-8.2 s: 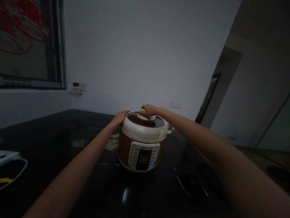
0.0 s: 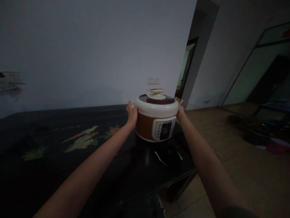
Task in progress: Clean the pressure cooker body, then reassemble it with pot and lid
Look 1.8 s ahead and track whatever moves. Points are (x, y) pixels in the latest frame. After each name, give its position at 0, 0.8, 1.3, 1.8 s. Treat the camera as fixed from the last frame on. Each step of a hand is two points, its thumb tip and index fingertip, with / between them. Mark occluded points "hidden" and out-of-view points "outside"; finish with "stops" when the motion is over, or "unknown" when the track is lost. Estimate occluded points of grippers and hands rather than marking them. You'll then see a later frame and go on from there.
left hand: (136, 106)/(130, 101) (142, 124)/(136, 117) (127, 150)/(133, 146) (118, 151)/(122, 150)

